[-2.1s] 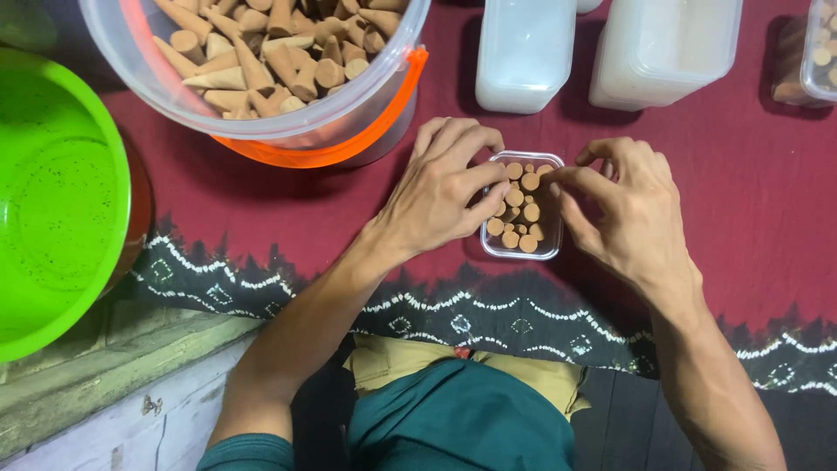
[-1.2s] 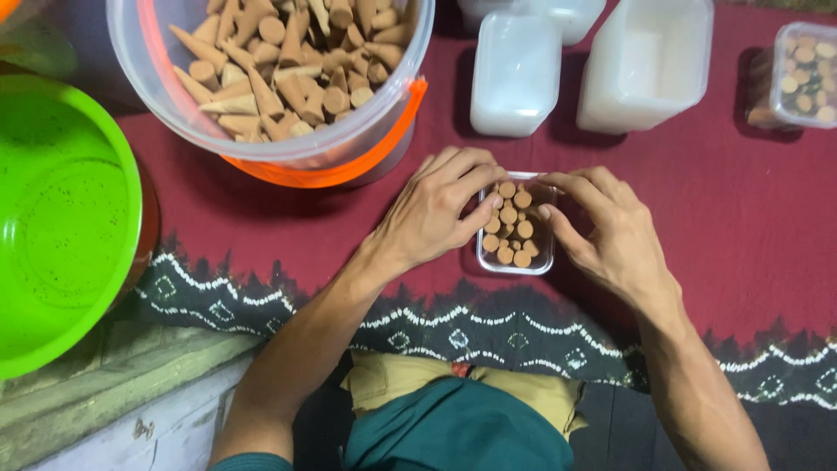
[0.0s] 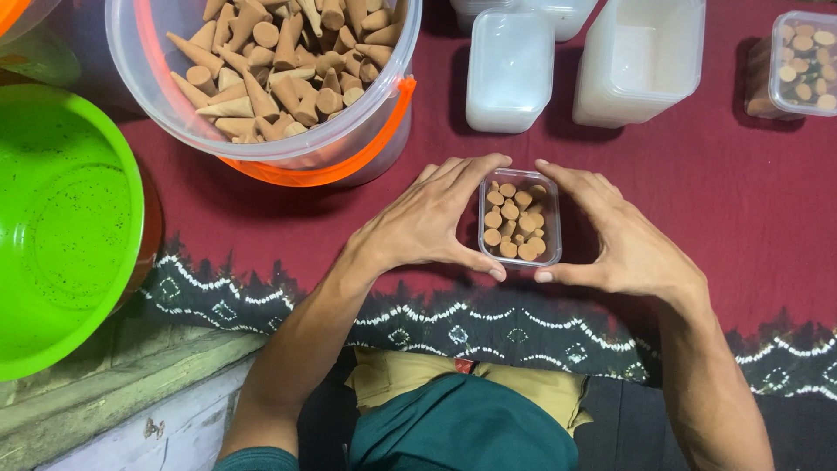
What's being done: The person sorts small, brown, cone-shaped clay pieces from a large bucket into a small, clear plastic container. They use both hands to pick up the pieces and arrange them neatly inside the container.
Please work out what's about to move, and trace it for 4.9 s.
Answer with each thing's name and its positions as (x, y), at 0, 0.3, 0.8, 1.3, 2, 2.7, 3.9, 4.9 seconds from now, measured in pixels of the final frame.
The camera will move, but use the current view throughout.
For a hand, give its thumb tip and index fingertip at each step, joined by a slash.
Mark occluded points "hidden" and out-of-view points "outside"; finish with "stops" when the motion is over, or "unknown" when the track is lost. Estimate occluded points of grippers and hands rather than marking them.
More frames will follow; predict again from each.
small clear plastic container of clay cones: (518, 217) (522, 223) (523, 224) (524, 224) (525, 224) (524, 219) (516, 189) (526, 198)
left hand: (502, 284)/(507, 160) (508, 275)/(506, 170) (511, 267)/(507, 173) (513, 262)/(507, 174) (512, 265)/(507, 175) (512, 264)/(504, 172) (449, 185)/(484, 141) (480, 191)/(485, 163)
right hand: (536, 281)/(539, 163) (539, 272)/(540, 169) (543, 266)/(538, 173) (541, 261)/(536, 174) (543, 269)/(543, 173) (540, 268)/(542, 172) (568, 225)/(580, 153) (578, 186)/(571, 165)

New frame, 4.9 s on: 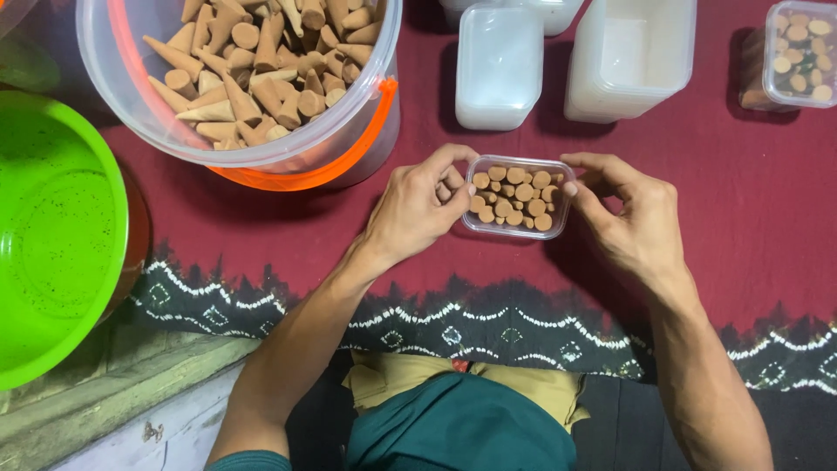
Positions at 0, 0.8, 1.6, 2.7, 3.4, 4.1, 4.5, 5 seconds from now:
small clear plastic container of clay cones: (517, 196) (525, 214) (528, 221) stops
left hand: (471, 190)/(475, 161) (488, 202)/(489, 192) (494, 207)/(497, 197) (493, 209)/(495, 197) (491, 209)/(494, 197) stops
right hand: (569, 183)/(563, 162) (518, 228)/(521, 207) (499, 243)/(505, 218) (522, 239)/(500, 224) (495, 245)/(497, 224) (497, 242)/(496, 211) stops

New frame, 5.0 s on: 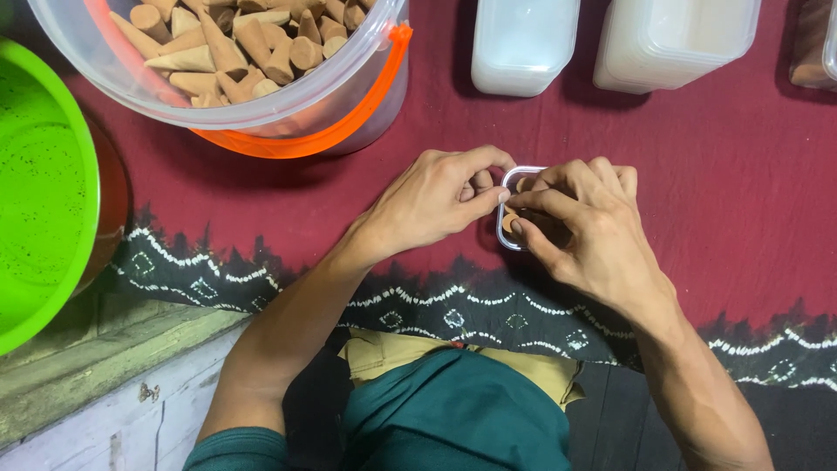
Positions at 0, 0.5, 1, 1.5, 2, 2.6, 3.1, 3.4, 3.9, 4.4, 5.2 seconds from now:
right hand: (511, 228)/(513, 195) (514, 225)/(517, 197) (515, 225)/(516, 199) (518, 227)/(514, 200) (509, 233)/(509, 204) (511, 232)/(511, 203) (514, 228)/(516, 201) (514, 228)/(515, 199) (535, 211)/(545, 194) (525, 227)/(547, 194) (529, 247)/(514, 230)

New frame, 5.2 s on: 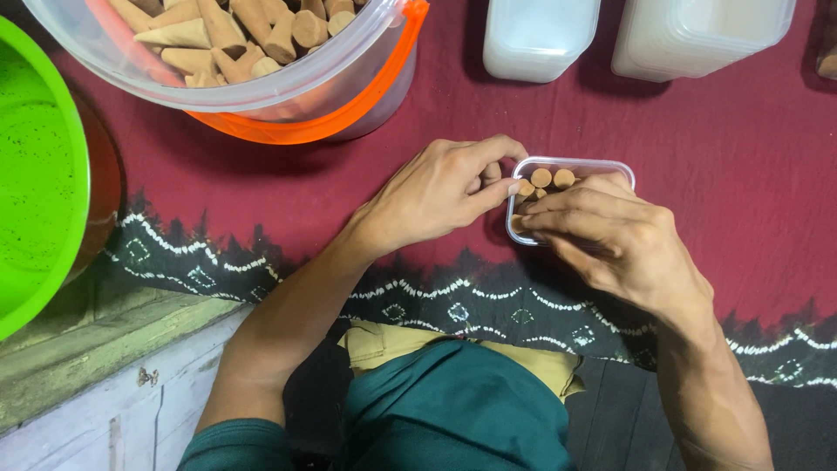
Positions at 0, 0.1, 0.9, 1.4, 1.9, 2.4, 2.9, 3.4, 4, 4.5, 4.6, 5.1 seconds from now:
left hand: (518, 185)/(521, 168) (519, 186)/(520, 166) (518, 185)/(521, 165) (517, 185)/(520, 165) (523, 215)/(525, 200) (516, 189)/(520, 187) (509, 186)/(518, 177) (509, 190)/(517, 178) (515, 206)/(520, 207) (533, 212)/(521, 211) stops
right hand: (540, 242)/(526, 223) (544, 241)/(525, 222) (548, 239)/(530, 227) (540, 221)/(540, 202) (566, 235)/(556, 220) (541, 225)/(540, 203) (527, 227)/(529, 211) (525, 227)/(523, 210) (542, 205)/(531, 181) stops

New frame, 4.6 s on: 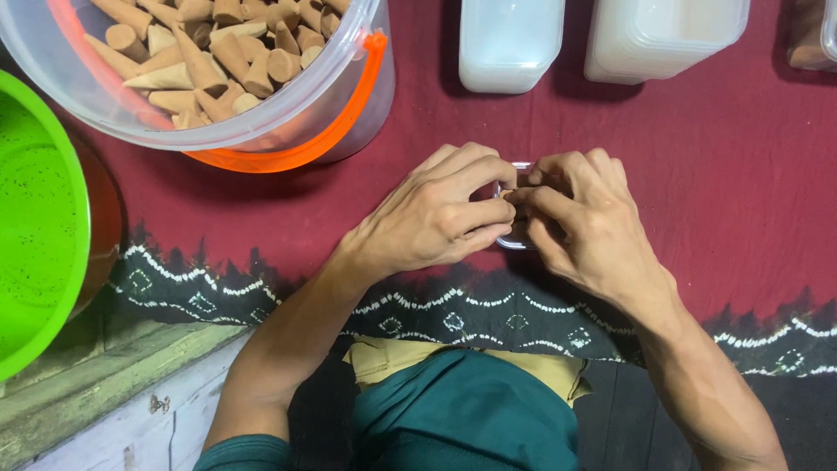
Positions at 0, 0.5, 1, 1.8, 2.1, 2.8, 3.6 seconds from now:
left hand: (513, 216)/(504, 216) (514, 215)/(502, 215) (510, 210)/(506, 212) (498, 177)/(495, 180) (500, 180)/(494, 180) (498, 180)/(497, 178) (505, 250)/(520, 185)
right hand: (527, 214)/(513, 190) (528, 214)/(517, 192) (532, 211)/(521, 191) (512, 223)/(521, 208) (511, 230)/(508, 199) (518, 231)/(514, 213) (627, 136)/(622, 130)

